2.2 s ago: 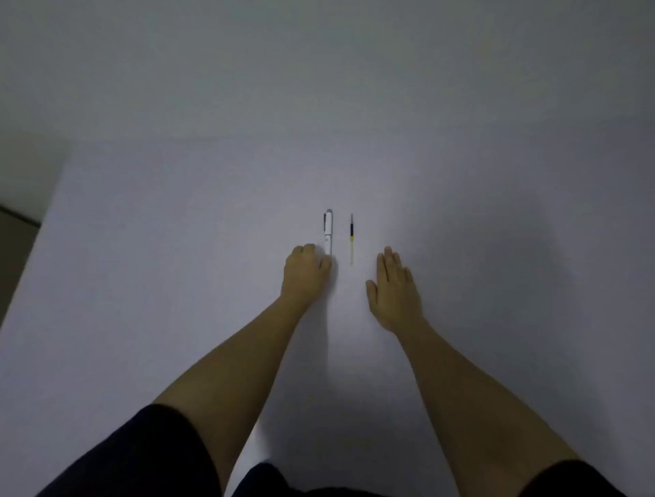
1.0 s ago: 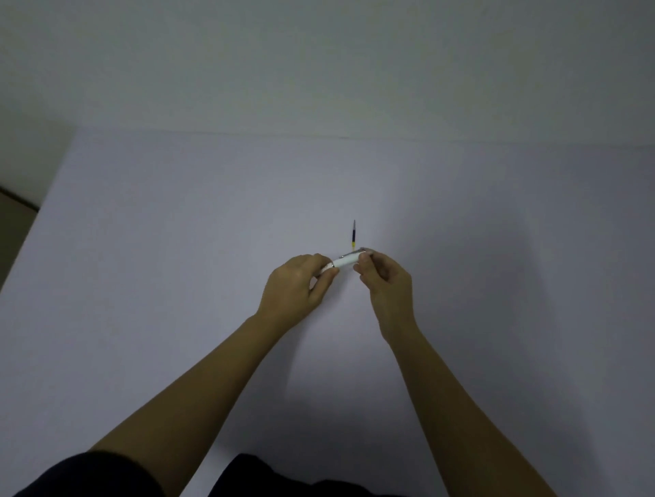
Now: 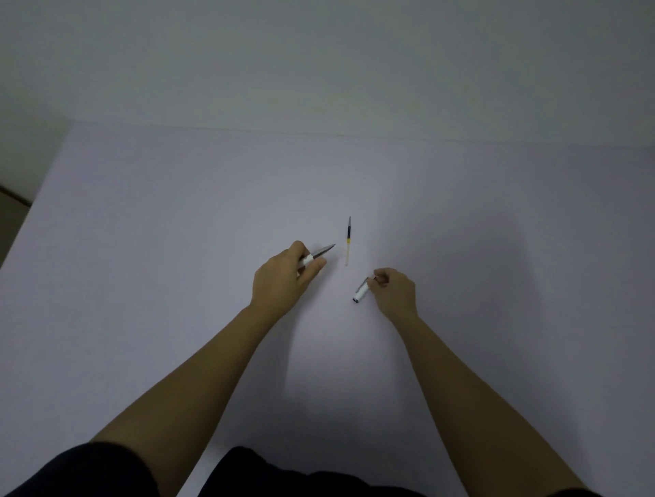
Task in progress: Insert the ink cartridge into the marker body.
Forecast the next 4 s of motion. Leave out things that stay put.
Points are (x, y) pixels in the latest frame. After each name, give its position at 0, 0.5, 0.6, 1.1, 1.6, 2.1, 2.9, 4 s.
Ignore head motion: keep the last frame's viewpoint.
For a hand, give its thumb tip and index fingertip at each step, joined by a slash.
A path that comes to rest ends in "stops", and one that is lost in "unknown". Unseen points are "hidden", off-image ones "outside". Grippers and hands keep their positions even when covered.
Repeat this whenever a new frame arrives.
white pen barrel: (305, 261) (307, 258) (312, 259) (320, 260) (324, 264) (318, 272) (319, 266) (319, 263)
silver conical pen tip: (323, 250) (330, 248) (339, 251) (346, 261) (346, 267) (343, 278) (358, 272) (347, 269)
left hand: (321, 257)/(303, 263) (309, 260)/(310, 259) (315, 261)/(314, 259) (326, 261)/(328, 261) (329, 266)/(330, 262) (322, 273)/(324, 271) (327, 267)/(330, 264) (325, 260)/(326, 267)
right hand: (371, 278)/(376, 273) (373, 242)/(366, 243) (360, 237)/(357, 247) (344, 261)/(341, 254) (346, 263)/(344, 255) (347, 265)/(344, 266) (345, 266)/(348, 258) (346, 246)/(352, 246)

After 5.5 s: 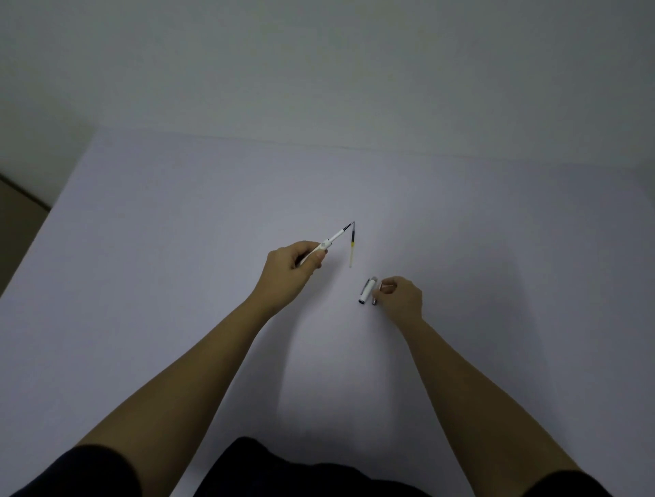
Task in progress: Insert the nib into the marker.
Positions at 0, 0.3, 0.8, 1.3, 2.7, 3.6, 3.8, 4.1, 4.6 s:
white pen barrel: (315, 251) (316, 252) (322, 247) (315, 227) (297, 220) (318, 223) (317, 224) (319, 219) (322, 216)
white ink refill with black tip: (335, 237) (337, 237) (345, 223) (367, 247) hidden (362, 256) stops
black and yellow ink refill: (352, 244) (352, 244) (352, 244) (352, 244) (334, 224) (359, 197) (357, 196) (350, 201) (339, 208)
left hand: (320, 248)/(326, 255) (322, 249)/(328, 255) (329, 244)/(332, 253) (320, 224)/(323, 235) (303, 216)/(304, 229) (323, 224)/(327, 230) (321, 224)/(326, 229) (323, 219)/(326, 225) (326, 215)/(330, 221)
right hand: (376, 293)/(383, 287) (379, 273)/(385, 270) (360, 205)/(355, 206) (365, 226)/(371, 227) (334, 223)/(337, 220) (358, 194)/(360, 192) (357, 195)/(355, 194) (360, 187)/(352, 194) (343, 199)/(339, 205)

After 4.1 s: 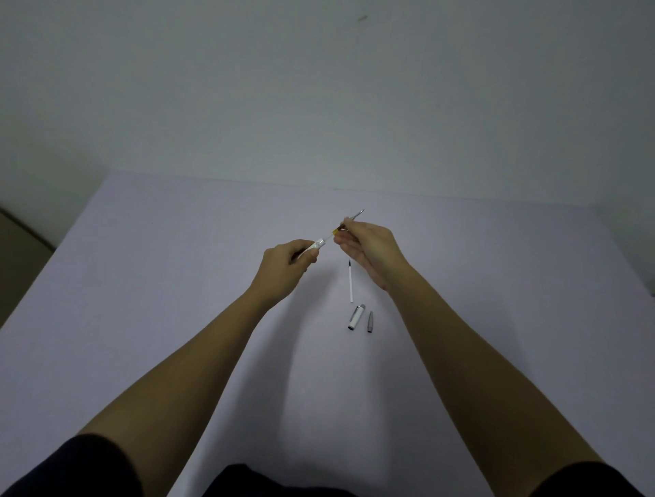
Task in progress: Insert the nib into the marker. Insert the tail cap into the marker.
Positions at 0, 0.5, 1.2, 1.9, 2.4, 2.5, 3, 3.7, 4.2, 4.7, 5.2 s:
white pen barrel: (311, 248) (313, 245) (307, 245) (299, 267) (304, 263) (305, 263) (312, 267) (313, 266) (309, 265) stops
silver conical pen tip: (369, 322) (369, 322) (370, 323) (363, 237) (351, 241) (348, 243) (335, 262) (333, 262) (330, 261) (333, 260) (334, 256)
black and yellow ink refill: (337, 231) (328, 237) (323, 232) (320, 254) (325, 252) (326, 252) hidden hidden hidden hidden hidden
left hand: (314, 248)/(318, 253) (317, 244)/(321, 250) (311, 245)/(315, 251) (301, 269)/(304, 275) (305, 265)/(308, 270) (307, 264)/(311, 269) (311, 266)/(316, 265) (310, 264)/(315, 268) (306, 263)/(312, 269) stops
right hand: (346, 220)/(339, 227) (332, 231)/(329, 236) (367, 320)/(375, 321) (371, 236)/(371, 232) (360, 238)/(359, 234) (355, 240)/(355, 237) (339, 251)/(344, 268) (333, 254)/(330, 253) (337, 257)/(337, 268) (336, 254)/(338, 265) (332, 267)/(332, 250)

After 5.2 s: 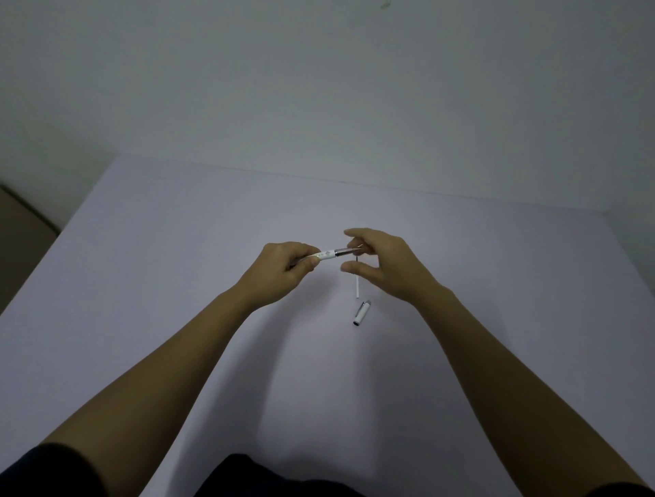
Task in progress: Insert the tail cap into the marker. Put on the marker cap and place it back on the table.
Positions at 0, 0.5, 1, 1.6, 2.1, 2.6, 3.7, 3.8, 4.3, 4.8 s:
white pen barrel: (319, 256) (323, 257) (325, 257) (329, 257) (326, 257) (308, 245) (308, 260) (310, 260) (316, 259) (324, 277)
white pen cap with clip: (362, 313) (362, 313) (362, 313) (362, 313) (362, 313) (360, 313) (360, 245) (356, 245) (343, 245) (330, 257)
silver conical pen tip: (347, 251) (347, 253) (354, 252) (360, 253) (346, 254) (337, 236) (333, 252) (332, 252) hidden hidden
left hand: (315, 255)/(319, 262) (319, 256)/(322, 264) (321, 257)/(325, 264) (326, 257)/(332, 260) (322, 257)/(328, 257) (303, 247)/(310, 247) (303, 262)/(309, 264) (305, 261)/(312, 262) (314, 261)/(313, 267) (324, 282)/(318, 299)
right hand: (343, 262)/(343, 244) (348, 252)/(348, 253) (348, 256)/(350, 245) (347, 256)/(350, 239) (349, 251)/(345, 251) (363, 304)/(375, 306) (363, 242)/(359, 241) (359, 241)/(355, 241) (342, 242)/(337, 243) (370, 281)/(379, 269)

